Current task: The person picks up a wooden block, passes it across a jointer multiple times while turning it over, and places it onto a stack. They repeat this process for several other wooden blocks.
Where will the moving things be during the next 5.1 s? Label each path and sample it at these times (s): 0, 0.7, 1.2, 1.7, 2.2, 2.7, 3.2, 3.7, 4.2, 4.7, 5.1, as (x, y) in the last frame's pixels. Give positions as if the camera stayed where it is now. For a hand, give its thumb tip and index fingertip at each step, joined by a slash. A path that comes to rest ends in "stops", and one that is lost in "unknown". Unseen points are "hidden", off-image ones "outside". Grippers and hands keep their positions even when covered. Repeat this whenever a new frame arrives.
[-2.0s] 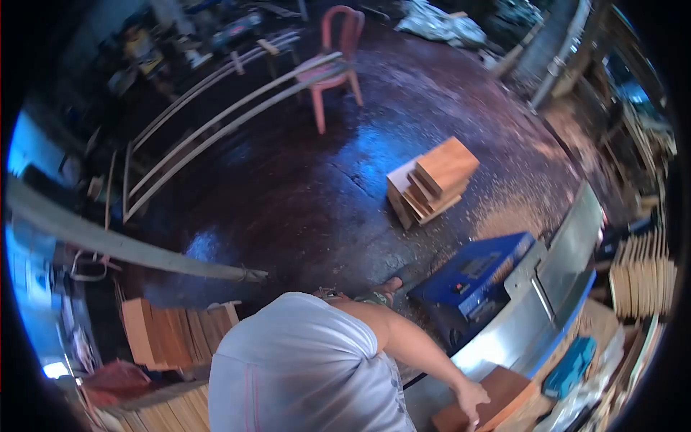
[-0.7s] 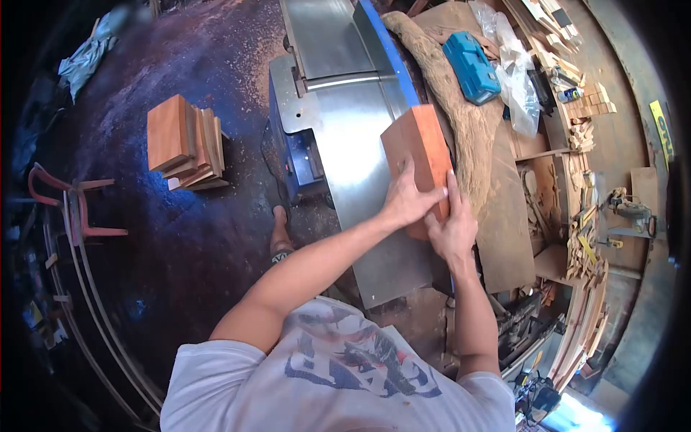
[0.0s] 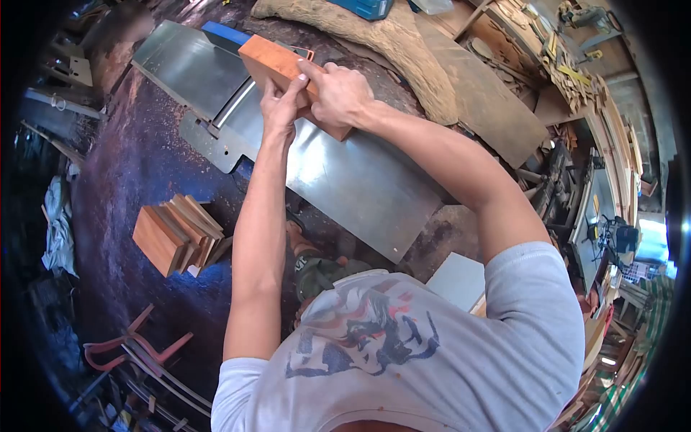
thick reddish wooden block: (286, 81) (248, 72) (228, 58) (210, 49) (201, 43) (189, 38) (303, 113) (304, 105) (253, 79) (242, 72) (228, 62)
left hand: (308, 76)/(289, 65) (279, 61)/(255, 67) (254, 47)/(237, 52) (229, 37)/(210, 46) (214, 31)/(198, 41) (202, 27)/(189, 37) (343, 136)/(317, 120) (358, 116)/(317, 108) (298, 80)/(277, 76) (285, 71)/(261, 76) (265, 60)/(241, 65)
right hand: (320, 103)/(309, 62) (294, 87)/(279, 48) (265, 69)/(253, 37) (237, 56)/(229, 27) (221, 47)/(215, 22) (207, 45)/(202, 22) (367, 145)/(350, 97) (362, 128)/(341, 94) (304, 91)/(287, 62) (291, 82)/(273, 53) (268, 67)/(253, 45)

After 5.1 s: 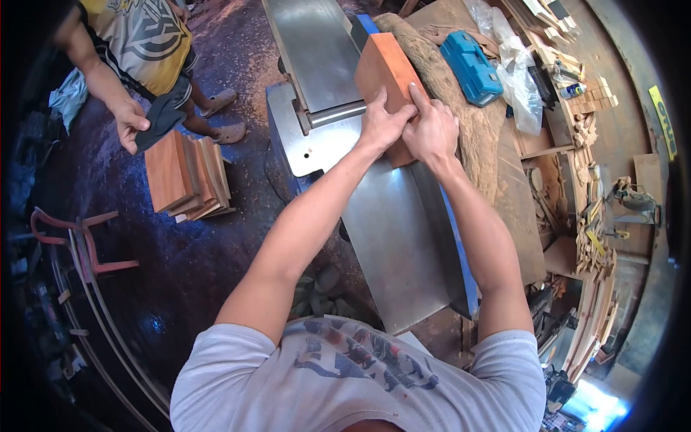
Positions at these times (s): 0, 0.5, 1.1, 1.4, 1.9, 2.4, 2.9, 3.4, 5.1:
thick reddish wooden block: (388, 89) (374, 61) (365, 43) (360, 37) (354, 31) (397, 160) (426, 258) (428, 269) (428, 269)
black cloth face mask: hidden hidden hidden hidden hidden (113, 141) (276, 312) (242, 370) hidden
left hand: (410, 108)/(379, 88) (391, 68)/(377, 58) (381, 43)/(370, 41) (375, 35)/(368, 33) (193, 136)/(190, 132) (112, 139)/(114, 136) (276, 314)/(285, 311) (247, 386)/(245, 360) unknown
right hand: (411, 120)/(412, 87) (395, 81)/(395, 53) (379, 56)/(380, 35) (374, 46)/(375, 22) (359, 36)/(371, 7) (426, 213)/(452, 158) (427, 303)/(450, 281) (238, 381)/(229, 351) unknown

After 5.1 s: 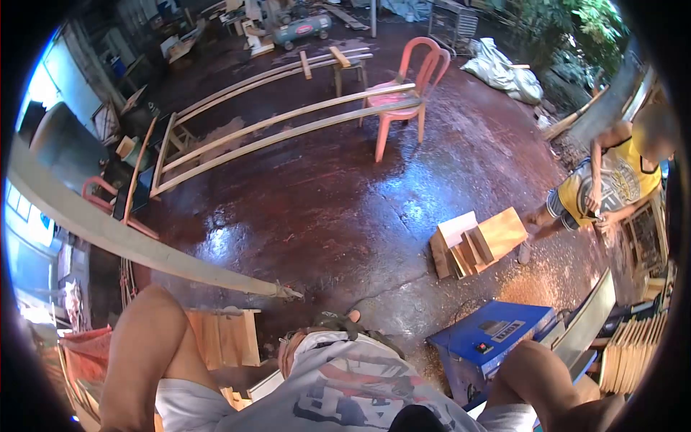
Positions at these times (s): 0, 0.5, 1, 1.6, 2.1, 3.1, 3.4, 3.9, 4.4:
black cloth face mask: hidden (416, 423) hidden hidden hidden outside outside outside hidden

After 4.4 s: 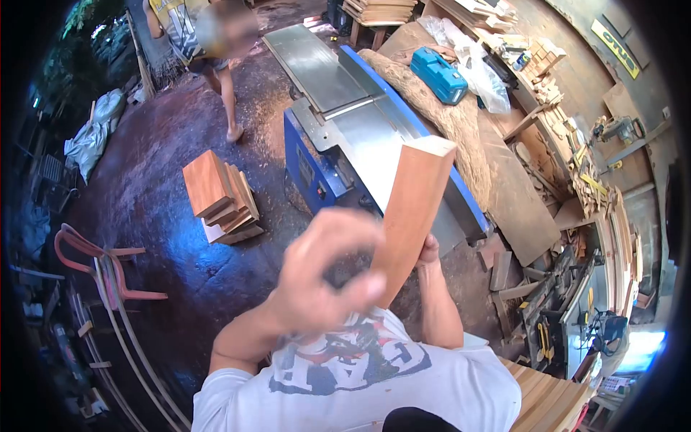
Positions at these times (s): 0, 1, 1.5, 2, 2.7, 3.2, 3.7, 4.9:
thick reddish wooden block: (412, 216) (231, 257) (184, 240) (208, 215) hidden hidden hidden hidden
wide orange-brown wooden block: hidden hidden hidden hidden hidden outside outside (416, 182)
left hand: (385, 294)/(383, 239) (224, 276)/(219, 272) (179, 247)/(178, 249) (203, 232)/(200, 235) (248, 282)/(244, 285) (288, 301)/(286, 293) (345, 316)/(346, 302) (414, 208)/(395, 187)
right hand: (429, 238)/(398, 213) (259, 268)/(261, 249) (267, 251)/(277, 249) (287, 286)/(305, 289) outside outside outside (428, 234)/(429, 221)

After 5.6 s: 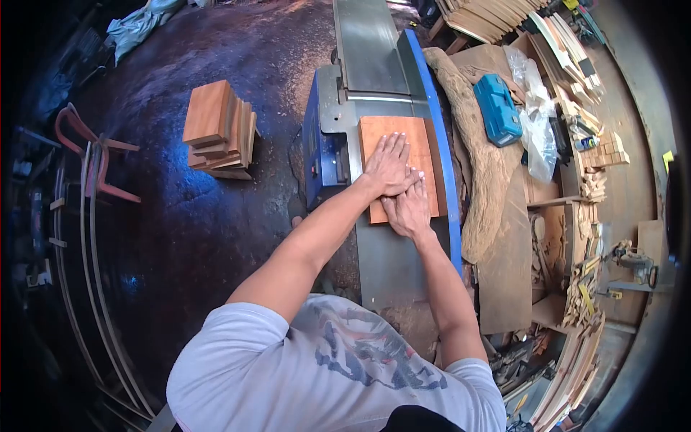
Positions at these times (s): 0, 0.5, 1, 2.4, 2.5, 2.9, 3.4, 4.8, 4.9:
wide orange-brown wooden block: (397, 168) (392, 131) (390, 124) (383, 81) (383, 78) (380, 65) (378, 54) (355, 176) (385, 212)
right hand: (384, 198)/(400, 171) (381, 162)/(391, 138) (382, 151)/(389, 132) (372, 100)/(382, 89) (371, 97)/(382, 86) (367, 76)/(381, 68) (364, 63)/(376, 56) (371, 265)/(401, 232) (385, 279)/(412, 257)

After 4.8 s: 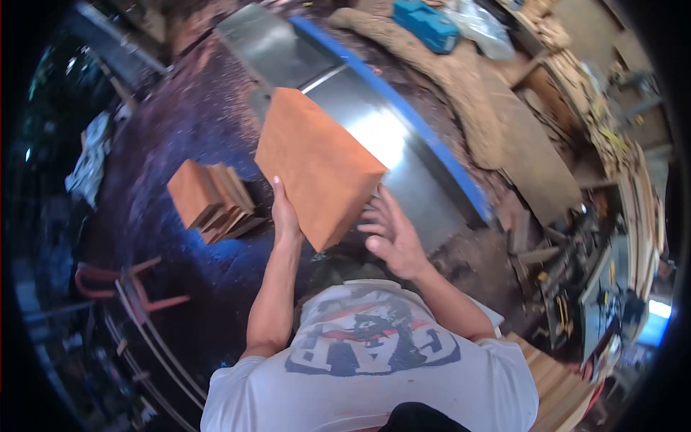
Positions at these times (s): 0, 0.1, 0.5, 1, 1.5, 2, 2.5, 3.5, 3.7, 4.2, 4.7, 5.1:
wide orange-brown wooden block: (316, 167) (365, 178) (400, 182) (366, 139) (332, 108) (327, 101) (316, 88) (297, 68) (293, 64) (285, 57) (257, 46) (210, 74)
left hand: (283, 175)/(303, 172) (326, 180)/(336, 181) (385, 191)/(359, 184) (387, 125)/(360, 107) (355, 92)/(328, 80) (350, 86)/(323, 74) (334, 72)/(310, 62) (308, 48)/(289, 43) (305, 46)/(287, 42) (296, 39)/(280, 37) (240, 48)/(230, 59) (199, 85)/(209, 97)
right hand: (371, 231)/(384, 187) (396, 235)/(414, 200) (418, 216)/(424, 192) (372, 170)/(375, 138) (342, 135)/(342, 106) (334, 127)/(334, 98) (320, 110)/(321, 85) unknown

